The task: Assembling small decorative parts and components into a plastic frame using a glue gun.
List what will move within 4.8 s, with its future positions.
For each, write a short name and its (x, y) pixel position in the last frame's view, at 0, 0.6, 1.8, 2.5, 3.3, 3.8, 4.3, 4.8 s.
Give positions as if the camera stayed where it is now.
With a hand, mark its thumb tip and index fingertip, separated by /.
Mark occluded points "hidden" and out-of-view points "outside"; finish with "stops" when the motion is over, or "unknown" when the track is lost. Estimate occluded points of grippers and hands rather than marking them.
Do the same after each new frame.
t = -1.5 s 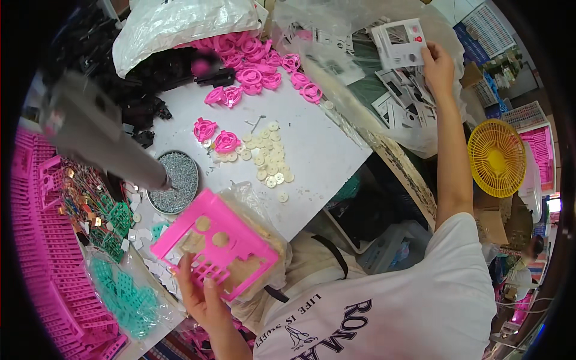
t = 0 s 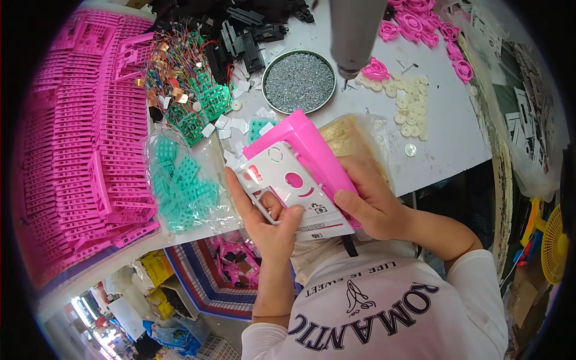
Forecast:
pink plastic frame: (306, 166) (307, 177) (284, 173) (285, 168) (284, 121) (345, 190) (334, 184) (335, 180)
white printed face panel: (288, 192) (296, 201) (272, 194) (276, 195) (280, 153) (338, 188) (330, 184) (331, 180)
left hand: (296, 206)/(227, 171) (307, 208)/(238, 172) (264, 196)/(219, 171) (214, 192)/(229, 170) (245, 185)/(247, 162) (301, 208)/(313, 196) (288, 198)/(303, 184) (287, 194)/(299, 181)
right hand: (334, 196)/(316, 170) (333, 218)/(311, 178) (333, 240)/(319, 209) (336, 232)/(325, 198) (351, 183)/(333, 153) (382, 170)/(354, 155) (378, 176)/(350, 147) (371, 167)/(348, 144)

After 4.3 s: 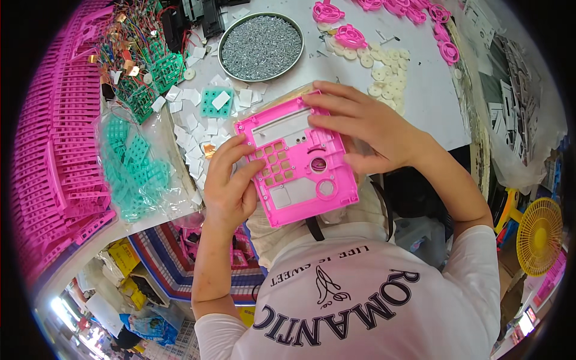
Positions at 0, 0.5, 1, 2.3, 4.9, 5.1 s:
pink plastic frame: (297, 160) (298, 155) (299, 149) (293, 145) stops
white printed face panel: (292, 159) (293, 155) (293, 146) (283, 124) stops
small white plastic disc: hidden hidden hidden hidden (372, 77) (332, 127)
left hand: (245, 176)/(261, 160) (243, 172)/(257, 157) (283, 185)/(290, 166) (250, 170)/(251, 155) (313, 176)/(318, 156) (328, 166)/(329, 156)
right hand: (347, 152)/(317, 118) (339, 142)/(314, 115) (430, 148)/(440, 130) (481, 195)/(498, 195) (376, 84)/(373, 76) (345, 132)/(339, 118)

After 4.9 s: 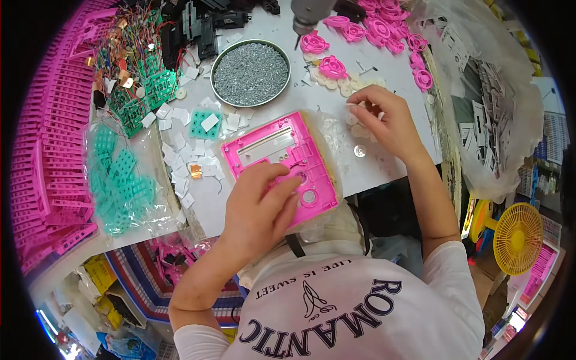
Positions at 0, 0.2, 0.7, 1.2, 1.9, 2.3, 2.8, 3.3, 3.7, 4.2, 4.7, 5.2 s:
small white plastic disc: (351, 106) (318, 152) (304, 208) (304, 181) hidden hidden (300, 178) stops
gray electric screwdriver: (311, 11) (311, 11) (311, 11) (311, 11) hidden hidden hidden (392, 20) (417, 44) (434, 84) (421, 81) (418, 195)
left hand: (296, 197)/(301, 178) (311, 188)/(311, 178) (306, 218)/(307, 215) (290, 208)/(287, 167) (297, 206)/(287, 154) (295, 207)/(287, 152) (276, 187)/(277, 142) (252, 75)/(245, 73) (255, 79)/(248, 78) (253, 78)/(242, 82) (257, 85)/(249, 85) (304, 200)/(306, 196)
right hand: (354, 112)/(352, 104) (327, 157)/(322, 144) (316, 214)/(308, 203) (311, 181)/(316, 174) (304, 173)/(312, 165) (303, 174)/(310, 167) (315, 172)/(318, 162) outside (375, 32)/(356, 6) (408, 99)/(383, 49) (366, 89)/(346, 42) (354, 243)/(354, 190)

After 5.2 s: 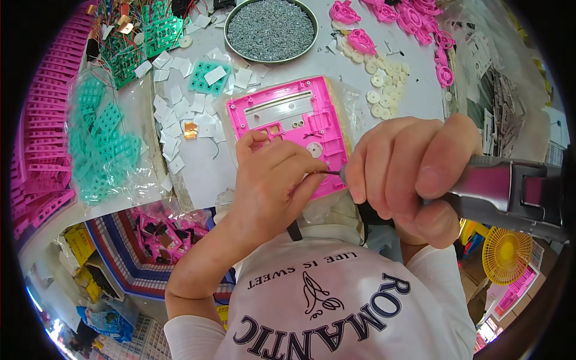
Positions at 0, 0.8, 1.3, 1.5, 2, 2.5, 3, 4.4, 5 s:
gray electric screwdriver: (486, 189) (440, 186) (491, 113) (474, 77) (495, 30) stops
teal rubber keypad: hidden hidden hidden (114, 119) (138, 119) (279, 192) (271, 150) stops
brown and green circuit board with wires: hidden hidden hidden hidden hidden hidden hidden (125, 34) (160, 27)
left hand: (317, 177)/(321, 171) (314, 173)/(310, 154) (166, 140)/(156, 116) (113, 133)/(105, 124) (105, 134)/(120, 133) (262, 204)/(269, 191) (179, 148)/(185, 142) (117, 38)/(107, 49) (150, 30)/(156, 36)
right hand: (431, 237)/(431, 170) (321, 170)/(338, 155) (482, 117)/(466, 61) (458, 65)/(443, 28) (503, 124)/(550, 115) (291, 202)/(276, 191) (276, 148)/(281, 128) (263, 150)/(251, 114) (183, 29)/(172, 13)

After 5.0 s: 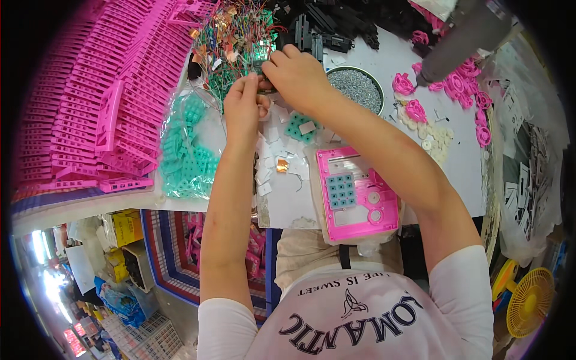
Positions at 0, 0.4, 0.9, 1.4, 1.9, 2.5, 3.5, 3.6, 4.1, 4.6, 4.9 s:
brown and green circuit board with wires: (261, 76) (273, 33) (272, 143) (281, 182) (287, 193) (300, 192) (368, 253) (356, 225) (345, 189) (345, 196) (344, 190)
left hand: (255, 77)/(257, 83) (257, 108)/(237, 96) (260, 156)/(268, 130) (267, 187)/(284, 164) (271, 195)/(285, 157) (286, 201)/(299, 178) (353, 271)/(365, 254) (347, 258)/(356, 233) (334, 265)/(346, 231) (325, 257)/(326, 226) (339, 245)/(338, 209)
right hand: (280, 83)/(271, 67) (277, 46)/(281, 41) (334, 172)/(333, 148) (327, 186)/(323, 180) (330, 190)/(328, 182) (337, 205)/(327, 198) (383, 255)/(376, 231) (369, 220)/(361, 203) (343, 179)/(342, 169) (341, 182)/(341, 171) (358, 189)/(351, 164)

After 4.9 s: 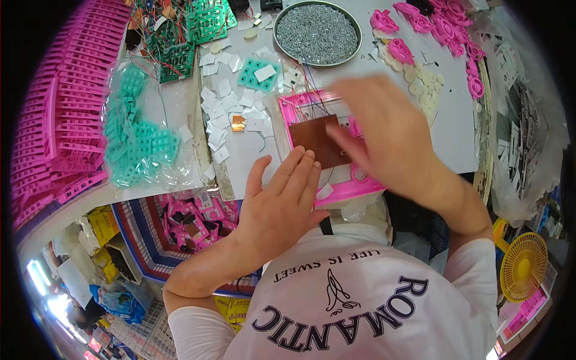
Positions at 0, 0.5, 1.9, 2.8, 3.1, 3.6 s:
gray electric screwdriver: (489, 19) (489, 19) (503, 98) (476, 112) (459, 128) (489, 149)
left hand: (320, 211)/(314, 168) (314, 79)/(311, 67) (328, 63)/(321, 51) (310, 61)/(303, 64) (317, 168)/(315, 167) (327, 162)/(326, 159)
right hand: (338, 143)/(329, 110) (337, 195)/(328, 156) (471, 84)/(448, 52) (355, 119)/(366, 99) (328, 140)/(348, 122) (404, 191)/(393, 136)

